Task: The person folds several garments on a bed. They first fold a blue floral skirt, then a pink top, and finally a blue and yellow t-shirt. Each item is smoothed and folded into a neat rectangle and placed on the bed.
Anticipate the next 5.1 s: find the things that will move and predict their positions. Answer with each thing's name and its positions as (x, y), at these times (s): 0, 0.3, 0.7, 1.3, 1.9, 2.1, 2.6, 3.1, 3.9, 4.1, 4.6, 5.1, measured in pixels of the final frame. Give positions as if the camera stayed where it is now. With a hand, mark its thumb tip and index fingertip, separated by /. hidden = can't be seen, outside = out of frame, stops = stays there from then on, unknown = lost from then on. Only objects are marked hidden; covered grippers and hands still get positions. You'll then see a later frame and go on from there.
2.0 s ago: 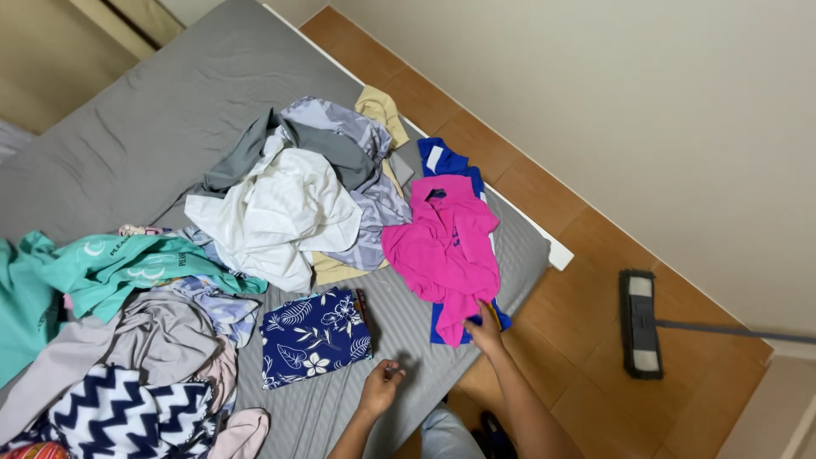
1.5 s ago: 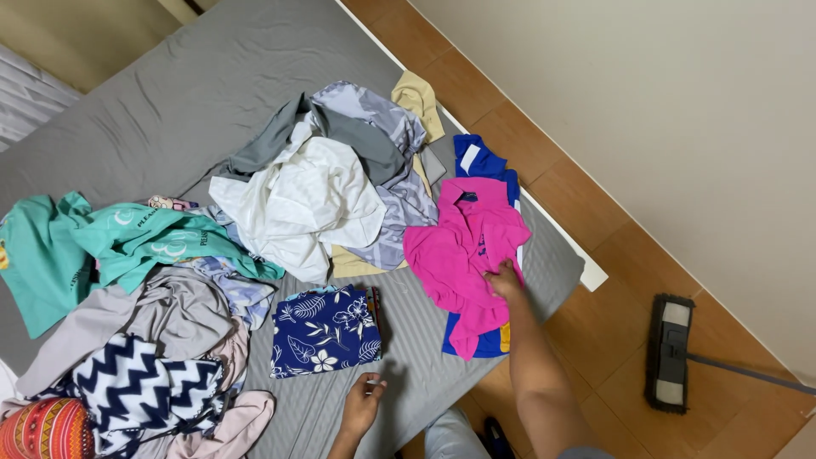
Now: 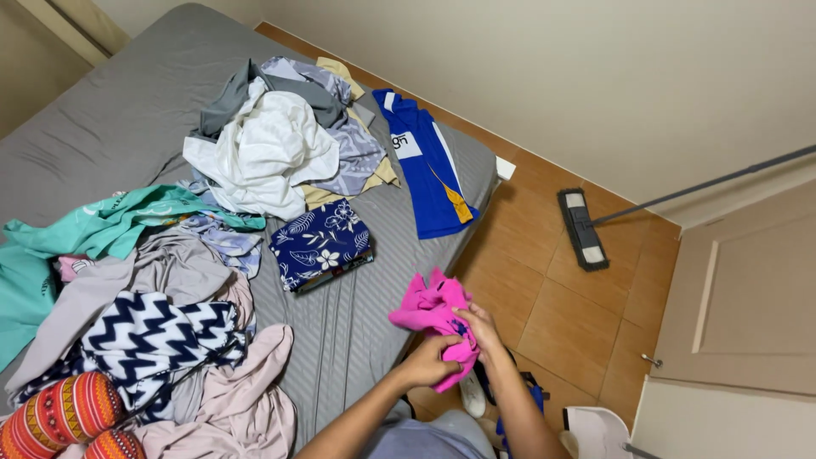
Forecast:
pink polo top: (437, 319) (470, 348) (501, 437) outside (383, 455) outside outside outside outside outside outside (488, 453)
left hand: (458, 364)/(465, 342) (431, 321)/(430, 317) (496, 366)/(495, 350) (439, 386)/(457, 373) (317, 365)/(323, 344) (355, 399)/(354, 366) (404, 380)/(389, 373) (439, 383)/(435, 373) (376, 338)/(390, 322) (354, 389)/(387, 342) (386, 342)/(390, 327) (439, 347)/(426, 334)
right hand: (455, 308)/(452, 302) (489, 351)/(483, 331) (515, 428)/(507, 409) (542, 396)/(517, 383) (499, 380)/(504, 362) (503, 381)/(503, 372) (514, 403)/(520, 393) (577, 384)/(576, 403) (497, 426)/(508, 393) (506, 384)/(517, 375) outside/(514, 400) (557, 382)/(557, 366)

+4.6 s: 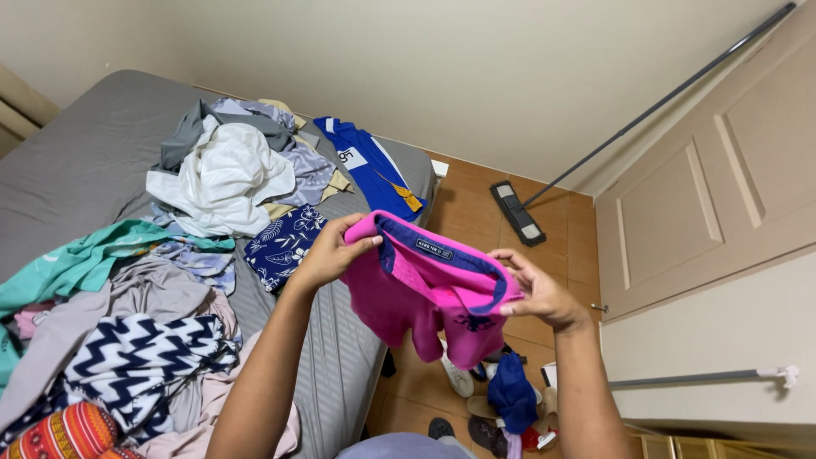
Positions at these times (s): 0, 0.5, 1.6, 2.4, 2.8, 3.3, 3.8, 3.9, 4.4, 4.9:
pink polo top: (430, 288) (460, 267) (449, 271) (467, 285) (525, 285) (519, 249) (479, 244) (477, 248) (522, 263) (554, 251)
left hand: (381, 242)/(382, 235) (422, 230)/(411, 228) (456, 229)/(447, 226) (474, 243)/(477, 230) (480, 276)/(482, 245) (441, 261)/(447, 248) (468, 298)/(434, 261) (453, 296)/(427, 266) (450, 299)/(467, 280) (449, 270)/(455, 259)
right hand: (502, 307)/(486, 259) (515, 245)/(514, 238) (456, 246)/(466, 238) (492, 257)/(505, 204) (541, 224)/(544, 197) (553, 202)/(566, 176) (498, 191)/(519, 175) (500, 194)/(520, 177) (579, 210)/(590, 179) (649, 193)/(660, 170)

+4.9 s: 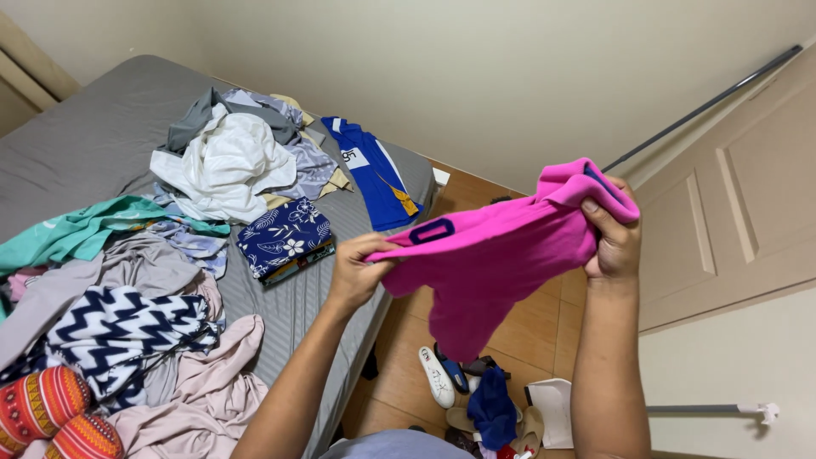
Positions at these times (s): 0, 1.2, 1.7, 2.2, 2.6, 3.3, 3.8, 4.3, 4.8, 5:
pink polo top: (495, 251) (369, 250) (379, 263) (398, 265) (355, 215) (332, 330) (338, 335) (350, 330) stops
left hand: (396, 262)/(403, 252) (303, 202)/(304, 198) (293, 259)/(296, 250) (316, 276)/(318, 274) (267, 224)/(270, 222) (256, 392)/(260, 383) (272, 421)/(275, 419) (327, 306)/(325, 310) (329, 272)/(328, 274) (329, 278)/(327, 283)
right hand: (585, 201)/(597, 181) (476, 253)/(482, 230) (475, 237)/(483, 223) (455, 214)/(456, 200) (414, 180)/(419, 166) (370, 399)/(368, 383) (373, 425)/(370, 411) (376, 434)/(373, 420) (378, 429)/(380, 416) (378, 427)/(379, 415)

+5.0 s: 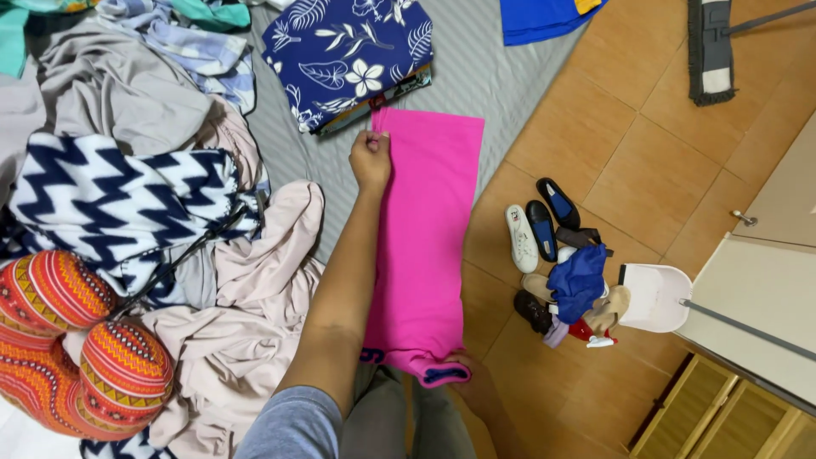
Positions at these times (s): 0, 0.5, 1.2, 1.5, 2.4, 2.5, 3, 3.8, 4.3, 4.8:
pink polo top: (422, 240) (421, 235) (416, 241) (418, 246) (430, 253) (429, 254) (427, 225) (431, 192) (409, 226) (403, 232)
left hand: (382, 136)/(377, 143) (381, 211)/(375, 216) (347, 318)/(332, 314) (352, 335)/(332, 324) (387, 394)/(400, 352) (384, 376)/(401, 346) (400, 305)/(396, 299) (393, 254)/(386, 256) (352, 279)/(343, 278) (350, 290)/(341, 287)
right hand: (443, 381)/(445, 365) (443, 374)/(441, 361) (443, 380)/(442, 369) (438, 383)/(437, 371) (446, 399)/(444, 385) (448, 401)/(445, 388) (467, 309)/(468, 289) (456, 236)/(459, 229) (424, 279)/(432, 264) (420, 271)/(432, 265)

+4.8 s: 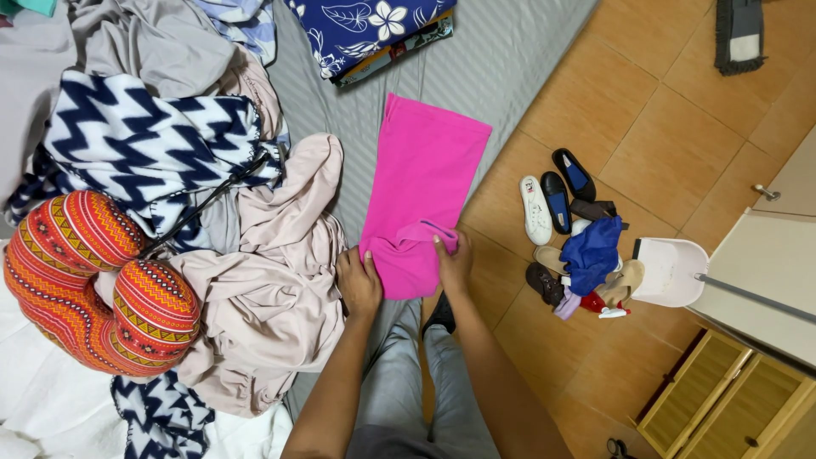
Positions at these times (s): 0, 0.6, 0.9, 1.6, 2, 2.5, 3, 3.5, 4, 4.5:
pink polo top: (420, 196) (419, 198) (410, 225) (410, 197) (421, 181) (430, 151) (430, 159) (424, 167) stops
left hand: (367, 253)/(358, 249) (369, 256)/(355, 254) (365, 287)/(354, 286) (372, 268)/(366, 213) (382, 248)/(385, 225) (400, 123)/(393, 117) (398, 125)/(388, 129) (396, 129)/(374, 135) (401, 118)/(382, 131) (396, 116)/(383, 129)
right hand: (435, 236)/(447, 231) (429, 266)/(434, 259) (413, 302)/(416, 298) (432, 266)/(439, 241) (427, 261)/(463, 206) (451, 174)/(455, 171) (466, 174)/(458, 179) (454, 170)/(475, 177) (457, 146)/(477, 156) (465, 144)/(473, 154)

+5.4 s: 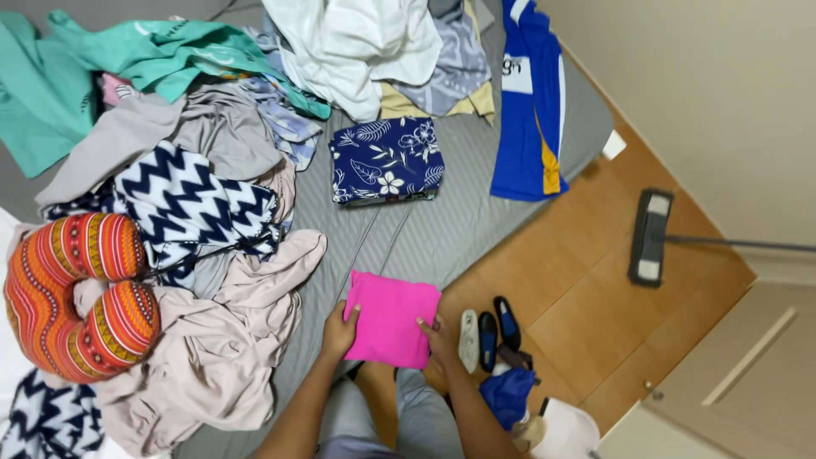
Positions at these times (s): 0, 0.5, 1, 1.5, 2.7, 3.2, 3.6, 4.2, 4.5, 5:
pink polo top: (390, 320) (395, 202) (407, 179) (407, 176) (397, 173) stops
blue and yellow t-shirt: (530, 105) (530, 105) (530, 105) (530, 105) (555, 223) (574, 326) (599, 446) outside outside outside
left hand: (359, 303)/(351, 304) (350, 205)/(350, 202) (377, 197)/(363, 187) (381, 202)/(360, 181) (542, 219)/(531, 205) (511, 362)/(513, 355) (585, 380)/(603, 321) outside outside outside
right hand: (418, 316)/(418, 309) (439, 193)/(442, 183) (442, 191)/(456, 183) (462, 220)/(469, 217) (513, 334)/(508, 331) (568, 297)/(537, 282) (657, 403)/(588, 340) outside outside outside

